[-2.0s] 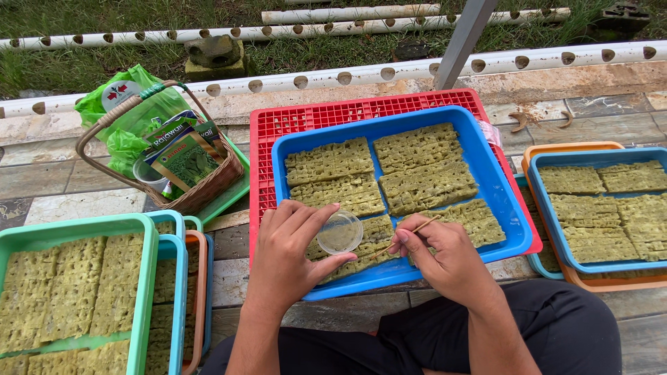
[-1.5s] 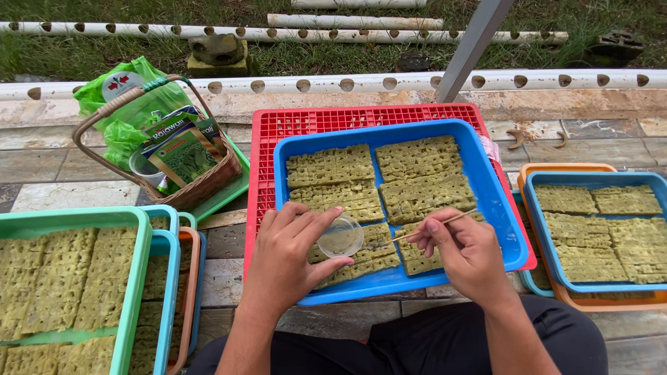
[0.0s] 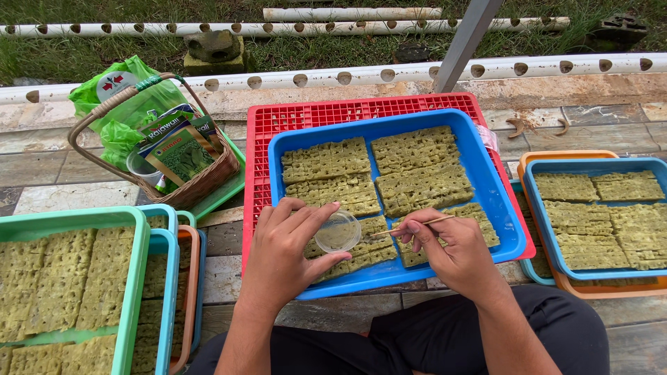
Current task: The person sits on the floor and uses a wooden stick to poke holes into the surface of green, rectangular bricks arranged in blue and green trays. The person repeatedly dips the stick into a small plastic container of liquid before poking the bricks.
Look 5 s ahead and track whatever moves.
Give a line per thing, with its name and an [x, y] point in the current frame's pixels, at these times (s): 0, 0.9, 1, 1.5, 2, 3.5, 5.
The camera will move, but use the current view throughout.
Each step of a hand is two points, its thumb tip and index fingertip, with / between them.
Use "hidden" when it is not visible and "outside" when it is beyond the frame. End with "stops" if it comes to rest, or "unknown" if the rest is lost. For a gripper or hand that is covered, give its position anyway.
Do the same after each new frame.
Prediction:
thin wooden stick: [411, 227] [408, 227] [410, 227] [414, 227] [429, 227] stops
right hand: [411, 219]/[399, 231] [408, 227]/[396, 230] [408, 227]/[397, 230] [414, 225]/[402, 229] [426, 221]/[418, 236] [425, 222]/[417, 236] [427, 219]/[414, 231]

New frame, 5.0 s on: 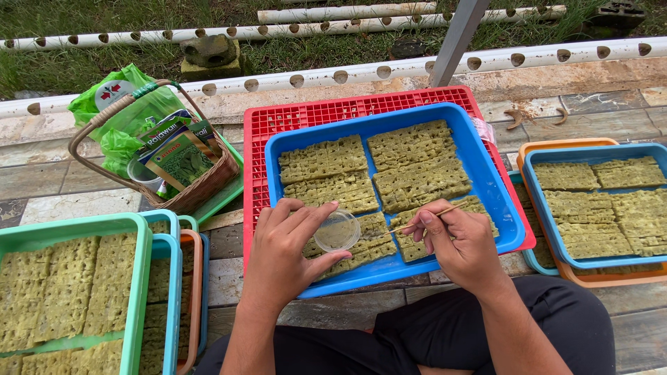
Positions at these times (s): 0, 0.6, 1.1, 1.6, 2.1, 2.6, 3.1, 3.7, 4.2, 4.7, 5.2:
thin wooden stick: [424, 220] [418, 218] [410, 218] [410, 217] [428, 210] [429, 211] [429, 211] [429, 211] [430, 210] [426, 211] [424, 209]
right hand: [424, 214]/[412, 226] [416, 215]/[405, 224] [405, 213]/[396, 225] [407, 214]/[396, 227] [424, 202]/[411, 218] [425, 204]/[413, 218] [424, 205]/[413, 218] [423, 207]/[413, 221] [427, 203]/[415, 218] [423, 207]/[411, 222] [421, 206]/[410, 225]

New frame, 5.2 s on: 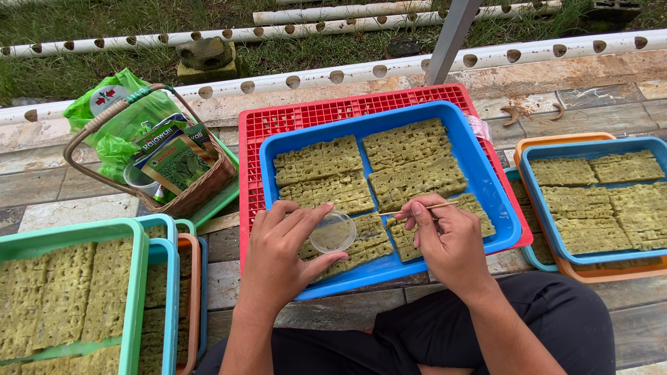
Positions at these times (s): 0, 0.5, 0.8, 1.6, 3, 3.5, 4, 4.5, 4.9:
thin wooden stick: [419, 208] [439, 208] [451, 224] [450, 227] [438, 222] [445, 220] [449, 218] [446, 221] [452, 217]
right hand: [415, 205]/[406, 224] [444, 200]/[427, 212] [453, 215]/[434, 228] [453, 215]/[436, 229] [439, 216]/[426, 229] [444, 211]/[435, 229] [447, 209]/[437, 227] [444, 214]/[438, 232] [449, 210]/[437, 229]

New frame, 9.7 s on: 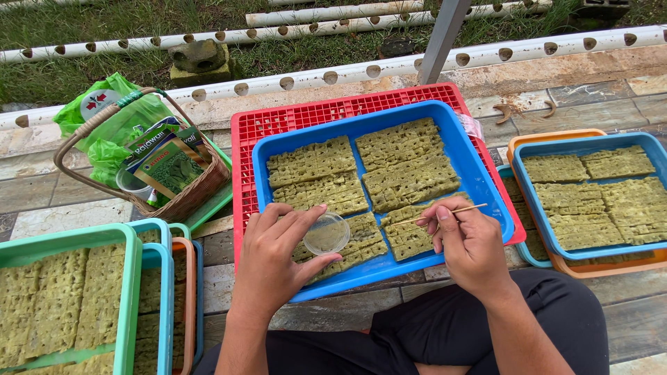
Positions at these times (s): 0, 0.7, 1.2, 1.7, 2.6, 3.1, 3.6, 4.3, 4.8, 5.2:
thin wooden stick: [442, 215] [426, 204] [444, 212] [442, 214] [446, 214] [447, 215] [440, 218] [443, 216] [441, 219] [448, 217]
right hand: [440, 209]/[425, 225] [423, 197]/[417, 210] [437, 201]/[430, 225] [437, 202]/[431, 224] [444, 201]/[437, 223] [446, 201]/[435, 225] [437, 207]/[429, 230] [440, 206]/[431, 223] [438, 207]/[430, 226] [444, 203]/[434, 226]

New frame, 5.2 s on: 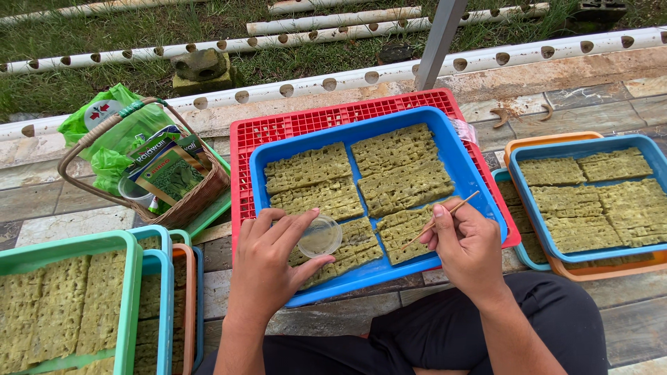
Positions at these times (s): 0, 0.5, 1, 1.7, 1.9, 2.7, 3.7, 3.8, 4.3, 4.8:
small clear plastic cup: [319, 236] [364, 236] stops
left hand: [334, 257]/[315, 211] [386, 256]/[355, 211] stops
right hand: [437, 207]/[427, 230] [443, 202]/[432, 223] [440, 204]/[429, 225] [427, 212]/[418, 233] [426, 212]/[418, 234] [438, 205]/[428, 219] [425, 215]/[423, 233] stops

